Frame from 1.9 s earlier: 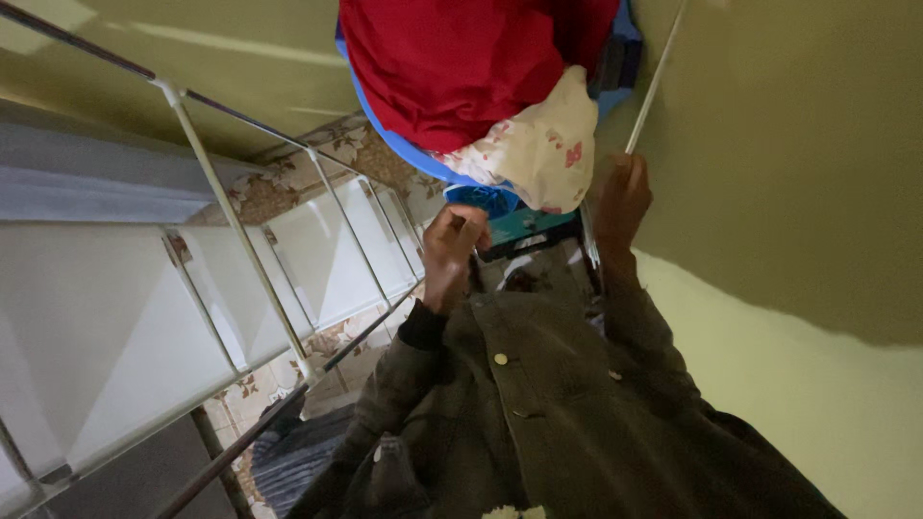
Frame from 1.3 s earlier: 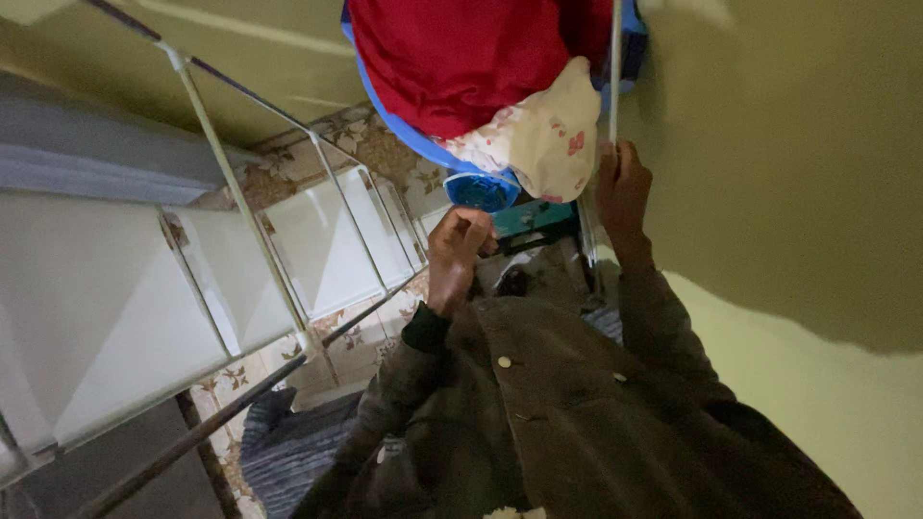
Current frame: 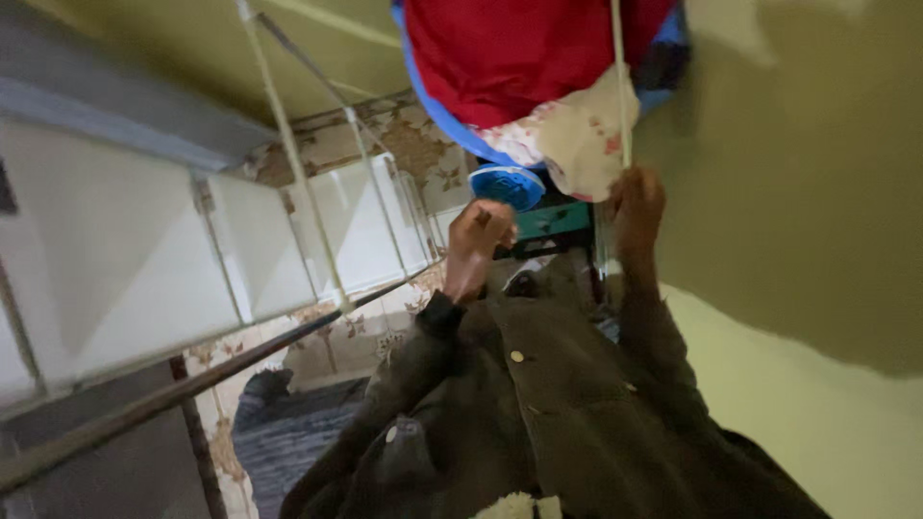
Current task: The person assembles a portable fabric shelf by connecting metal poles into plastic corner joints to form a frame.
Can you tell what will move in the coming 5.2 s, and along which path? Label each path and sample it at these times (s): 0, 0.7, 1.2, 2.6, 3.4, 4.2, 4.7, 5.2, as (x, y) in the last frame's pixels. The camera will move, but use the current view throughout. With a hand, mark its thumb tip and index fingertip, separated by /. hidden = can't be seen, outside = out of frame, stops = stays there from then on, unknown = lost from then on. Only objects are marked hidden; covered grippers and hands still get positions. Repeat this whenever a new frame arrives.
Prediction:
silver metal pole: (622, 79) (401, 160) (352, 201) (233, 359) (156, 491) (138, 485) (171, 386) (190, 337)
left hand: (503, 212)/(506, 219) (417, 259)/(428, 259) (369, 327)/(381, 322) (266, 437)/(280, 421) outside/(248, 512) outside/(264, 506) (283, 460)/(296, 448) (296, 436)/(310, 426)
right hand: (635, 170)/(622, 186) (458, 230)/(449, 245) (393, 314)/(389, 309) (280, 412)/(271, 400) (237, 515)/(228, 517) outside (285, 482)/(268, 480) (288, 448)/(279, 436)

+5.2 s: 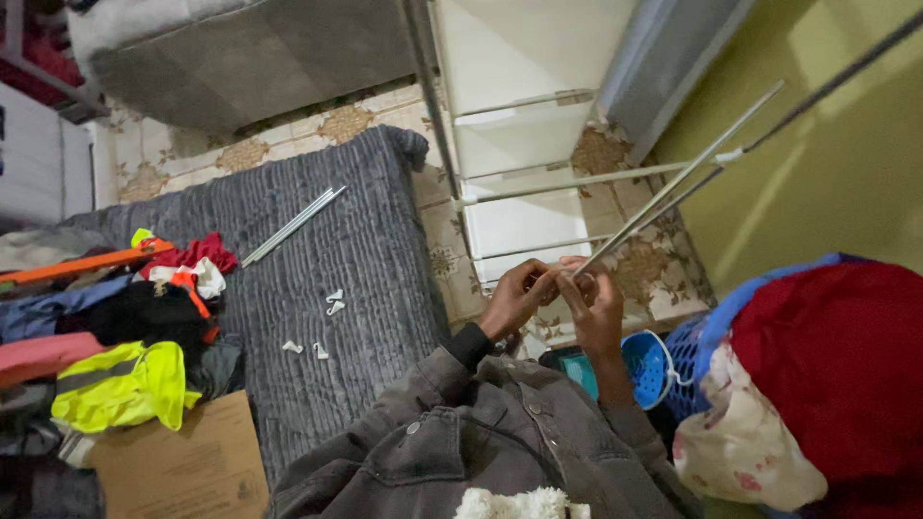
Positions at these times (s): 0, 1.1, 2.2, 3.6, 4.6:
silver metal pole: (678, 180) (732, 145) (716, 131) (643, 179) (842, 290)
left hand: (553, 275)/(554, 282) (547, 205)/(548, 188) (531, 192)/(542, 194) (444, 198)/(453, 197) (666, 292)/(665, 296)
right hand: (560, 280)/(567, 267) (567, 223)/(586, 189) (563, 211)/(574, 202) (485, 228)/(483, 221) (687, 295)/(685, 289)

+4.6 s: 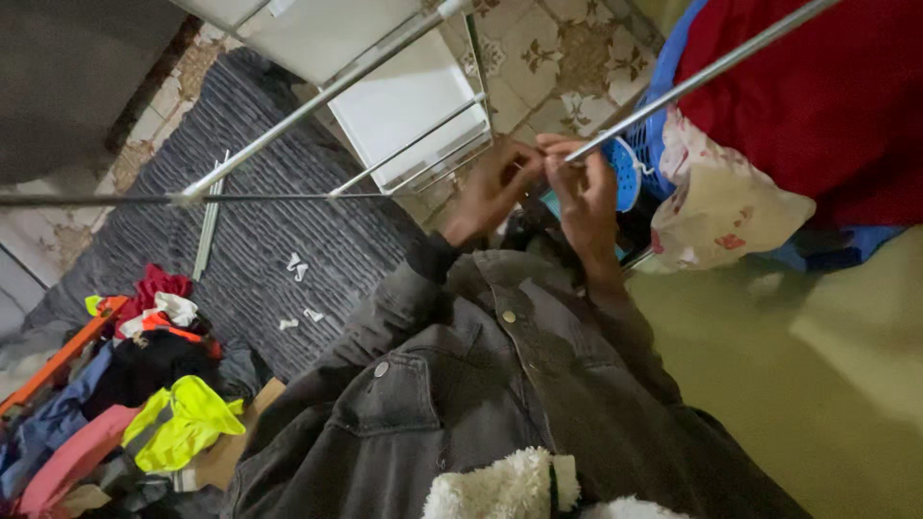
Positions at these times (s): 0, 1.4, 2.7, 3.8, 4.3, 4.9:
silver metal pole: (702, 78) outside outside outside outside hidden
left hand: (533, 169)/(539, 169) outside outside outside outside outside
right hand: (552, 164)/(551, 155) outside outside outside outside unknown

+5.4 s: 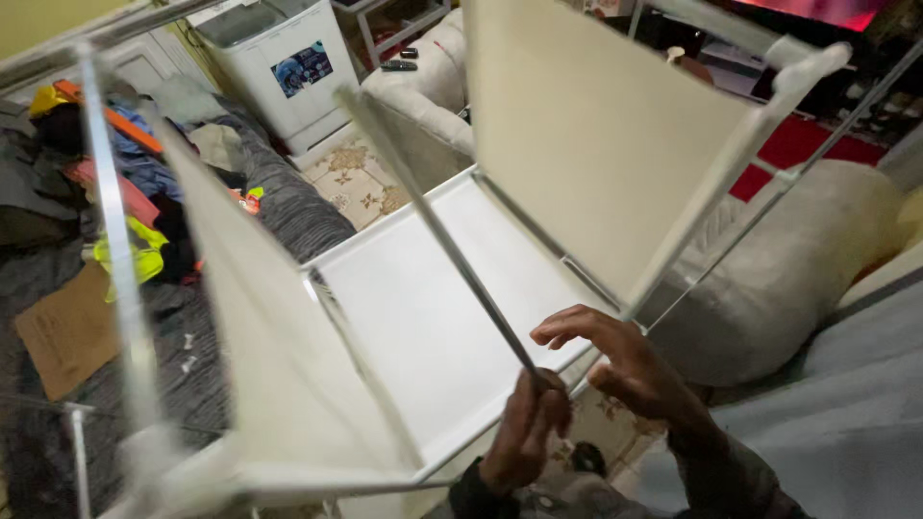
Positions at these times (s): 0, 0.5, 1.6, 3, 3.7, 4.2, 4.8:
silver metal pole: (444, 242) (409, 303) (480, 199) (539, 169) (527, 181) (526, 179) (531, 174)
left hand: (553, 389)/(563, 387) (483, 364)/(491, 324) (528, 276)/(533, 238) (637, 272)/(619, 237) (637, 278)/(617, 243) (644, 281)/(621, 248) (651, 283)/(628, 252)
right hand: (592, 366)/(542, 330) (616, 352)/(570, 342) (626, 256)/(577, 211) (695, 223)/(662, 176) (684, 203)/(686, 166) (661, 207)/(686, 164) (674, 213)/(686, 179)

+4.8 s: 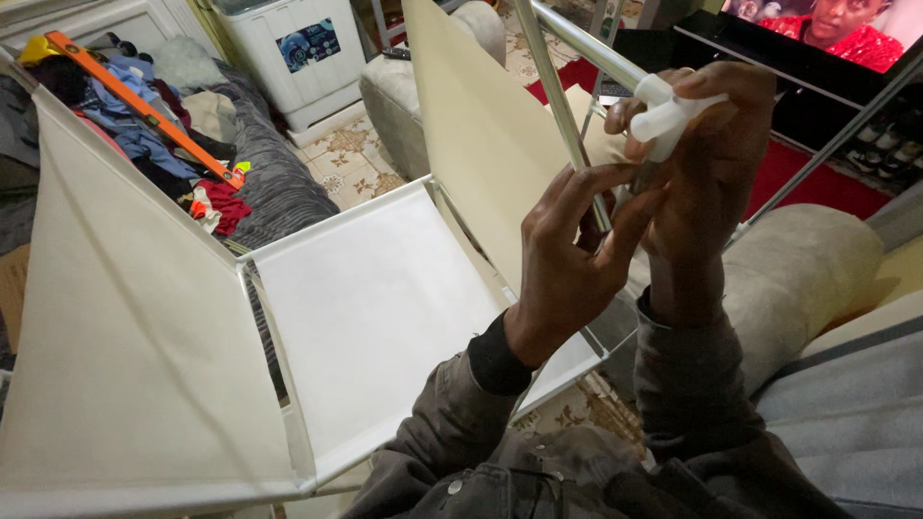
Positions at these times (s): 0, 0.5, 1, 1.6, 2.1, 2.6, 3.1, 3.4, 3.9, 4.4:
silver metal pole: (552, 89) (550, 110) (540, 113) (569, 120) (569, 112) (566, 106) (573, 115) (571, 87) (558, 9) (548, 5)
left hand: (655, 199)/(636, 170) (644, 196)/(632, 176) (640, 197)/(622, 176) (644, 189)/(631, 153) (648, 186)/(642, 152) (652, 191)/(643, 166) (657, 193)/(653, 168) (666, 186)/(654, 162) (666, 180)/(665, 140) (666, 175)/(661, 149)
right hand: (682, 123)/(697, 92) (690, 129)/(691, 90) (692, 137)/(671, 92) (701, 131)/(702, 71) (722, 117)/(689, 86) (714, 124)/(684, 106) (716, 130)/(694, 96) (729, 129)/(694, 108) (729, 126)/(702, 101) (728, 119)/(692, 92)

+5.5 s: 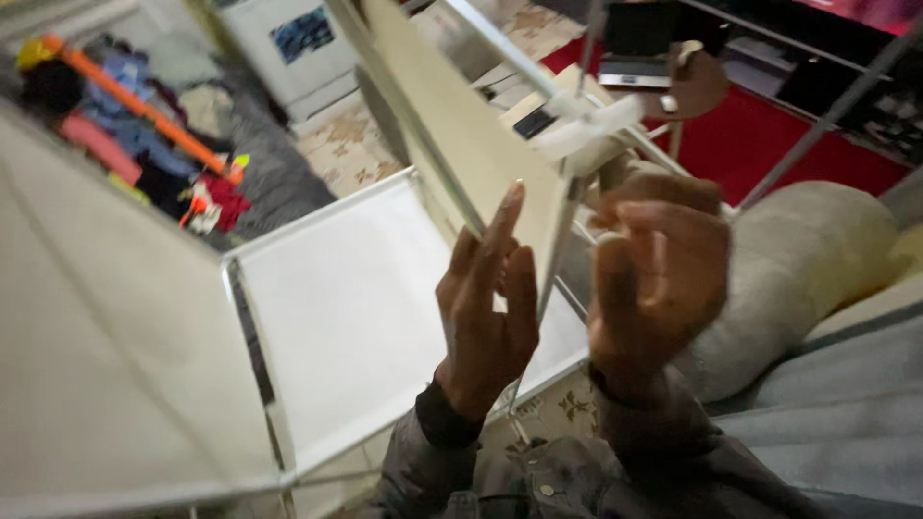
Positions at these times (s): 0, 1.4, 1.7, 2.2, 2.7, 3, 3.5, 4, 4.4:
silver metal pole: (411, 123) (336, 207) (245, 205) (97, 223) (107, 215) (93, 226) (102, 243) (107, 214) (184, 211)
left hand: (519, 250)/(513, 195) (172, 387)/(64, 346) outside outside outside outside outside outside (13, 417)/outside
right hand: (606, 236)/(629, 206) (346, 201)/(306, 220) (241, 208)/(226, 228) (69, 217)/(63, 235) (65, 210)/(80, 236) (41, 225)/(54, 251) (42, 256)/(48, 251) (49, 283)/(9, 217) (83, 311)/(82, 210)

